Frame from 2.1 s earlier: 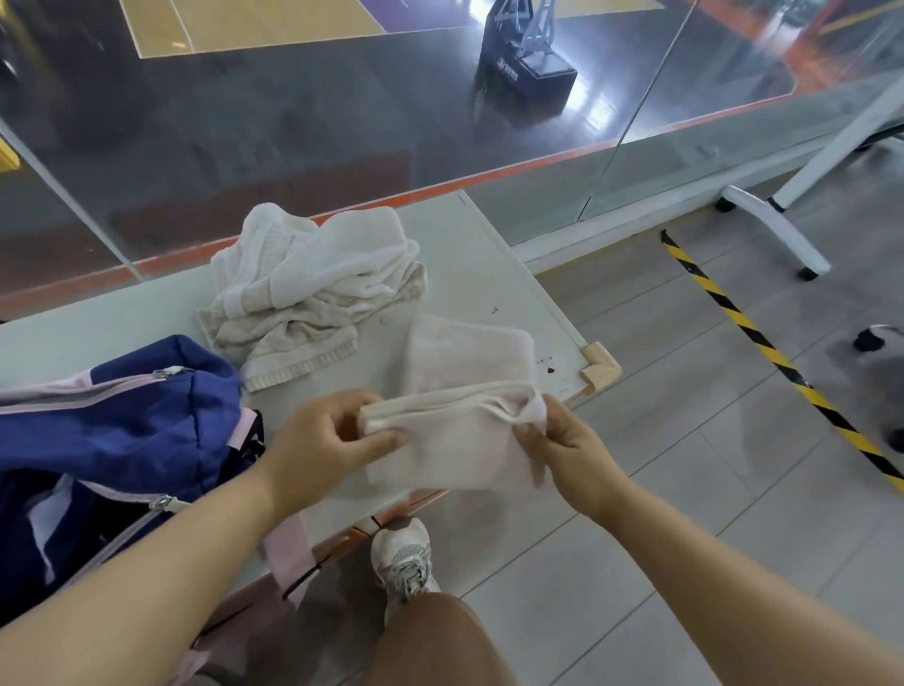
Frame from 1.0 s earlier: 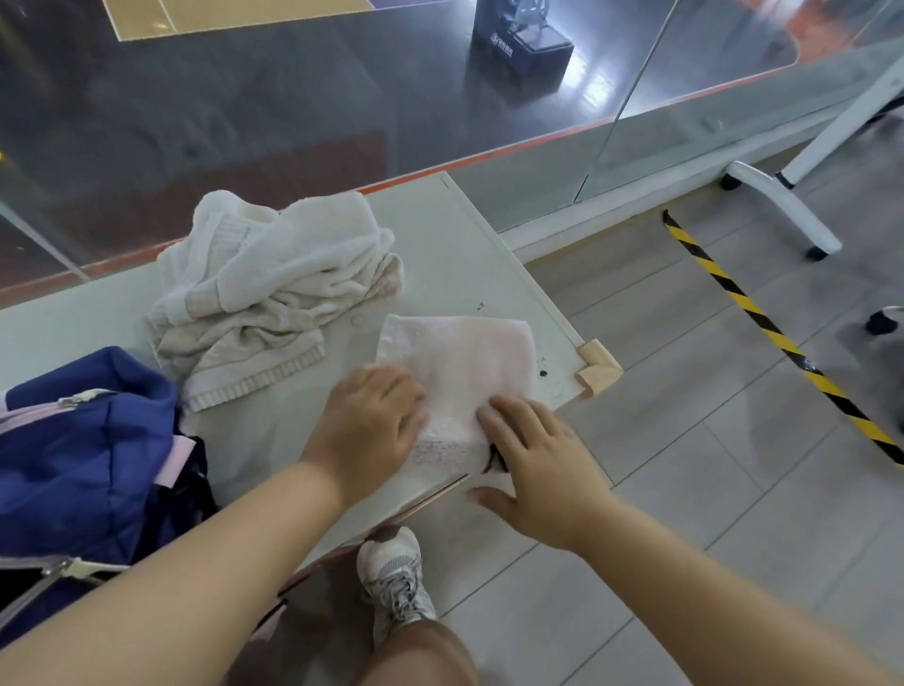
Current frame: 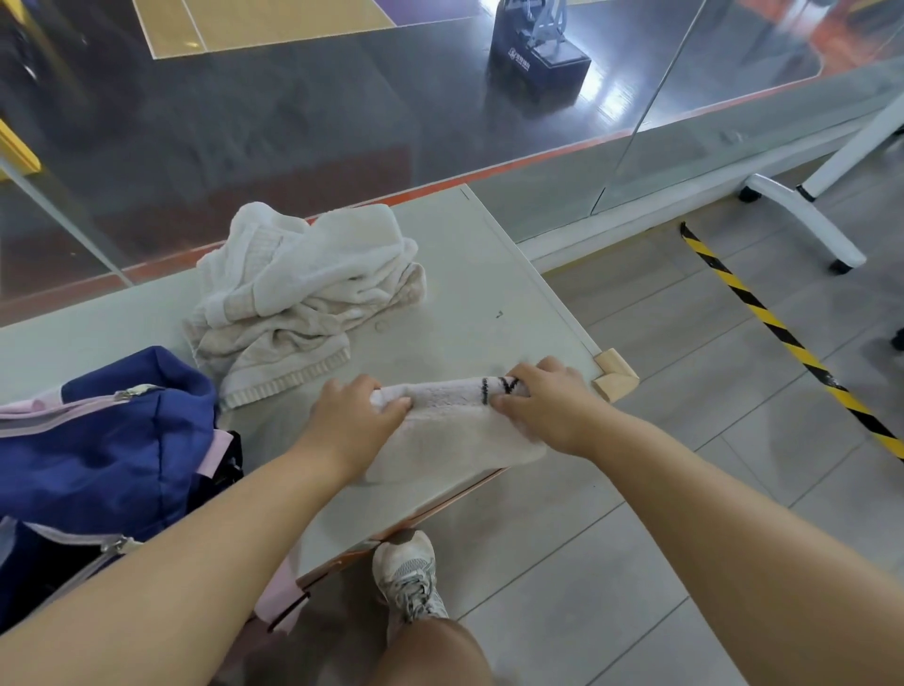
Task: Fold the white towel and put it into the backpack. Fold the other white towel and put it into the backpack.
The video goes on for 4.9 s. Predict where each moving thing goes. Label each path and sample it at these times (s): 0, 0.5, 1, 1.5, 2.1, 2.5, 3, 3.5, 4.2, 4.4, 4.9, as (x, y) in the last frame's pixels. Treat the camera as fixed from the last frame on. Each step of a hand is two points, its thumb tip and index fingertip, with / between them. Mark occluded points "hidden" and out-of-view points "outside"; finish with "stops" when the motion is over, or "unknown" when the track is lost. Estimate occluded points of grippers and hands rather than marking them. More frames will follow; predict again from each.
white towel with black markings: (452, 427) (449, 443) (404, 541) hidden hidden hidden hidden hidden hidden hidden hidden
blue backpack with pink straps: (102, 474) (102, 474) (102, 474) (102, 474) outside outside outside outside (55, 466) stops
left hand: (407, 394)/(381, 399) (423, 435)/(409, 439) (380, 516)/(366, 447) (112, 641)/(109, 592) outside outside outside outside outside outside (176, 332)/(168, 331)
right hand: (492, 388)/(501, 384) (494, 408)/(503, 367) (497, 525)/(471, 457) (324, 591)/(335, 454) outside outside outside outside outside outside/(13, 573) (359, 312)/(373, 284)

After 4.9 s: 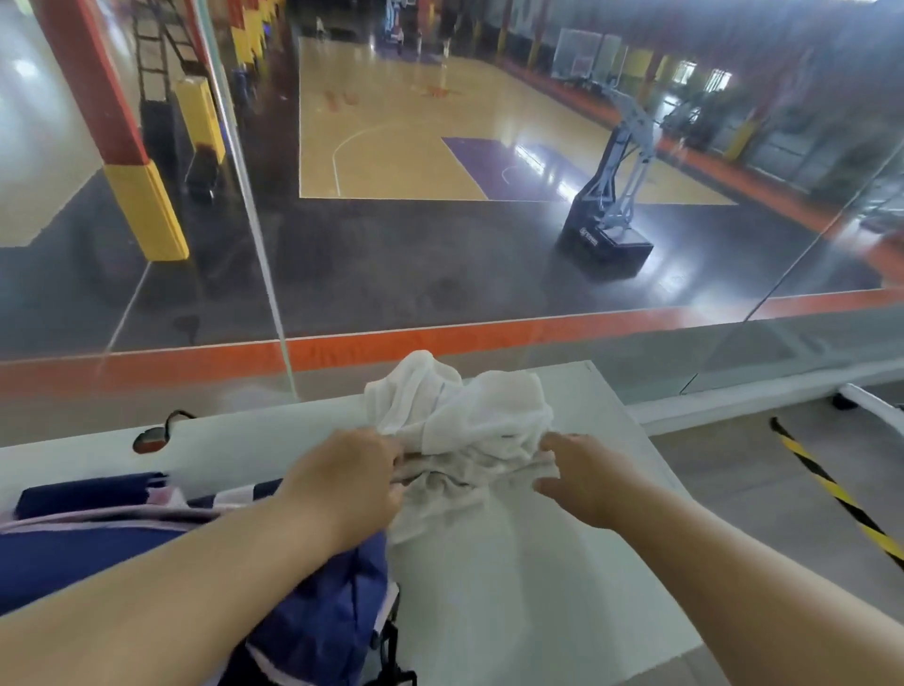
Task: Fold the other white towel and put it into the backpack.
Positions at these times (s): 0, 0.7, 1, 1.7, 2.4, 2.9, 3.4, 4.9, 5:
white and beige houndstooth towel: (455, 431) (475, 469) (548, 498) (529, 524) (542, 550) (558, 577) (584, 623) outside outside
left hand: (401, 472)/(389, 468) (421, 423)/(413, 438) (504, 393)/(500, 401) (524, 521)/(516, 517) (536, 573)/(525, 572) (519, 551)/(511, 573) (541, 634)/(533, 646) (393, 504)/(408, 490) (378, 502)/(403, 488)
right hand: (531, 479)/(539, 452) (570, 428)/(564, 430) (678, 423)/(675, 429) (635, 551)/(651, 547) (691, 619)/(695, 618) (716, 600)/(729, 611) (753, 598)/(748, 552) outside/(902, 578) outside

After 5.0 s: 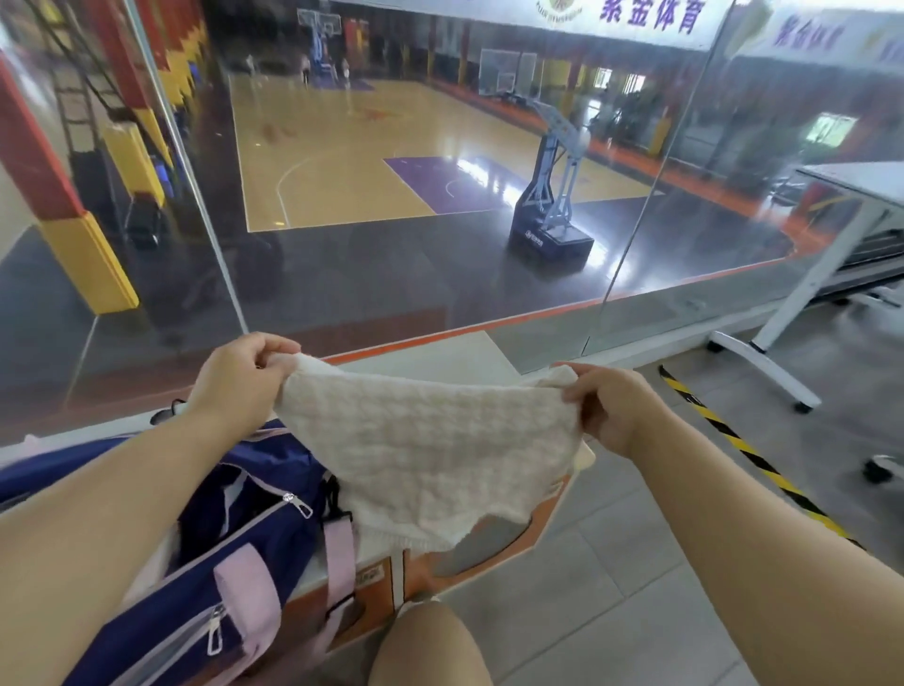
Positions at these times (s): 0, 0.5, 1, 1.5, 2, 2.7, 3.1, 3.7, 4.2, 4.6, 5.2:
white and beige houndstooth towel: (431, 450) (451, 492) (488, 438) (490, 479) (462, 338) (460, 460) (456, 450) (462, 321) (463, 375) (454, 316) (465, 463)
left hand: (293, 353)/(303, 348) (296, 310)/(309, 300) (332, 319)/(325, 287) (318, 336)/(320, 342) (335, 238)/(336, 244) (346, 493)/(355, 491) (352, 454)/(356, 452) (312, 227)/(309, 228) (321, 259)/(320, 259) (337, 225)/(333, 225) (362, 495)/(364, 493)
right hand: (570, 404)/(550, 378) (635, 385)/(618, 387) (693, 344)/(701, 327) (703, 344)/(697, 360) (621, 256)/(619, 261) (585, 476)/(584, 470) (575, 451)/(574, 450) (609, 270)/(616, 275) (626, 294)/(637, 301) (595, 262)/(600, 261) (588, 485)/(595, 488)

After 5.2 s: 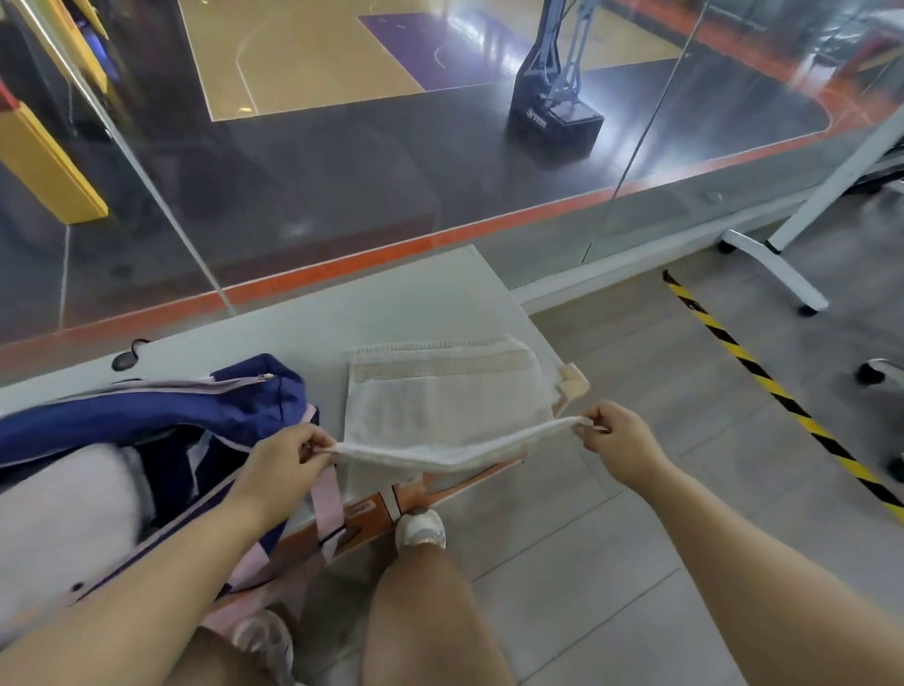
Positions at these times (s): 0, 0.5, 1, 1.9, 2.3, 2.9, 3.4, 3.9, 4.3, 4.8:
white and beige houndstooth towel: (445, 414) (441, 396) (438, 390) (437, 393) (436, 393) (438, 385) (434, 386) (440, 400) (454, 378) (456, 378)
left hand: (335, 454)/(336, 454) (349, 369)/(346, 374) (351, 346)/(349, 350) (377, 366)/(380, 344) (377, 396)/(365, 381) (375, 447)/(389, 442) (378, 471)/(396, 440) (403, 431)/(408, 409) (420, 367)/(424, 357) (428, 379)/(399, 365)
right hand: (577, 430)/(585, 436) (559, 366)/(558, 370) (524, 332)/(523, 338) (495, 352)/(499, 348) (451, 400)/(468, 376) (464, 496)/(449, 441) (457, 437)/(444, 423) (484, 390)/(473, 396) (495, 344)/(490, 356) (494, 364)/(520, 352)

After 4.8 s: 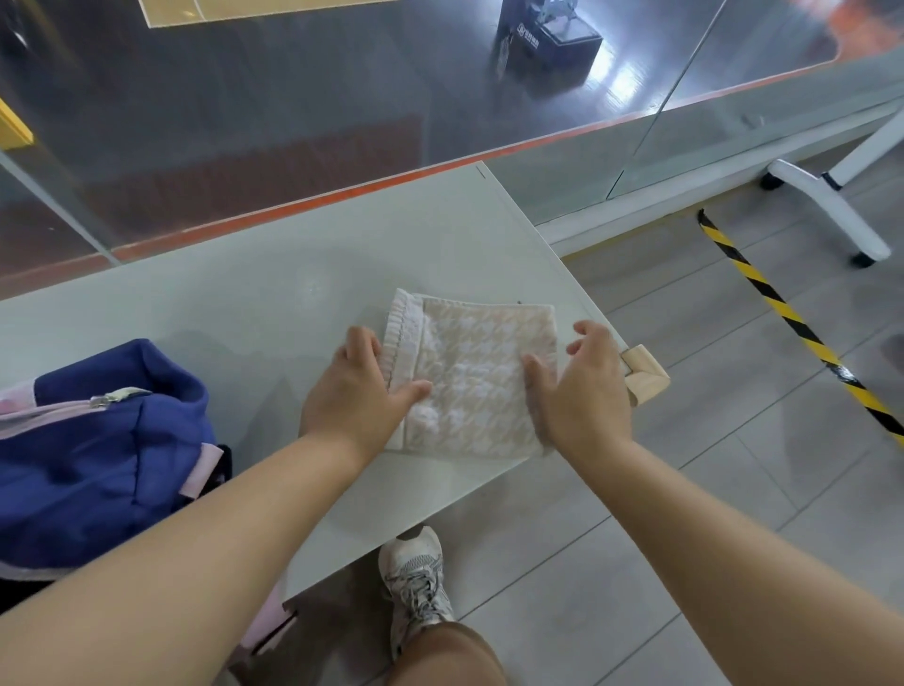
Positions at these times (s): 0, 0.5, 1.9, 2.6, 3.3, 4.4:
white and beige houndstooth towel: (470, 376) (468, 375) (442, 436) (444, 494) outside outside
blue backpack with pink straps: (88, 474) (88, 474) (88, 474) (88, 474) (88, 474) (104, 559)
left hand: (424, 379)/(375, 356) (399, 443)/(407, 423) (398, 419)/(375, 420) (344, 529)/(325, 482) outside unknown
right hand: (533, 352)/(572, 330) (528, 475)/(515, 415) (478, 408)/(513, 396) (506, 509)/(531, 477) outside outside

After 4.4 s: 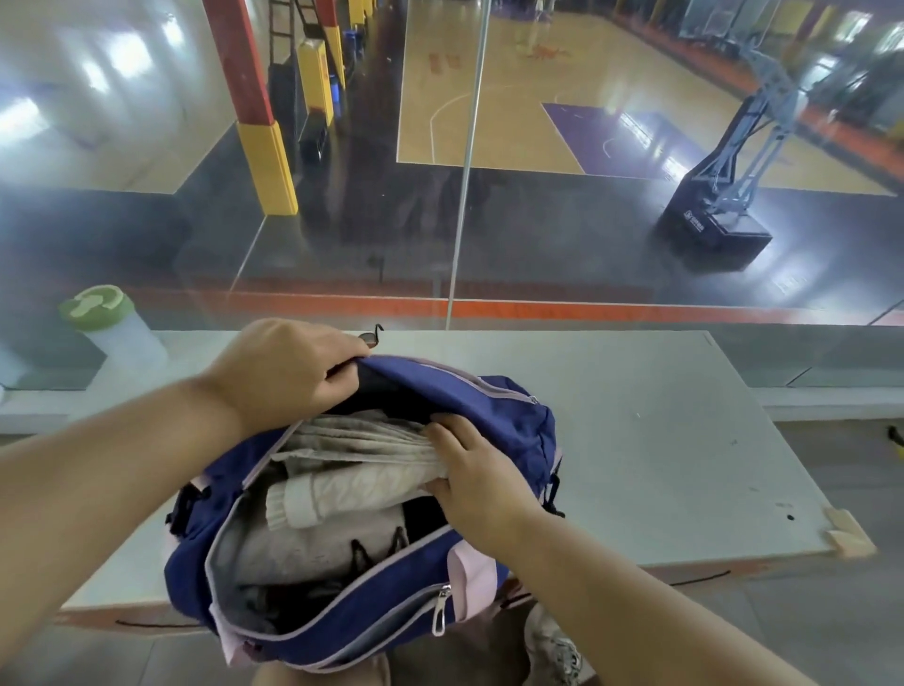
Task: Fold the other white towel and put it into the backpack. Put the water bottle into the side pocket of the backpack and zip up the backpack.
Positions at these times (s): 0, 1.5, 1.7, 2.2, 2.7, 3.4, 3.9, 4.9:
white and beige houndstooth towel: (360, 467) (431, 448) (429, 440) (414, 451) (436, 481) stops
blue backpack with pink straps: (364, 509) (389, 489) (384, 475) (386, 470) (386, 473) (411, 469) stops
left hand: (349, 359)/(366, 357) (387, 469)/(385, 451) (407, 556)/(387, 544) (423, 610)/(428, 604) (405, 587)/(403, 592) (305, 584)/(299, 579) (39, 418)/(21, 434) outside
right hand: (432, 467)/(420, 415) (462, 499)/(435, 427) (452, 499)/(453, 452) (459, 532)/(435, 512) (491, 557)/(465, 551) (417, 516)/(405, 486) (178, 331)/(198, 319) (97, 352)/(81, 310)

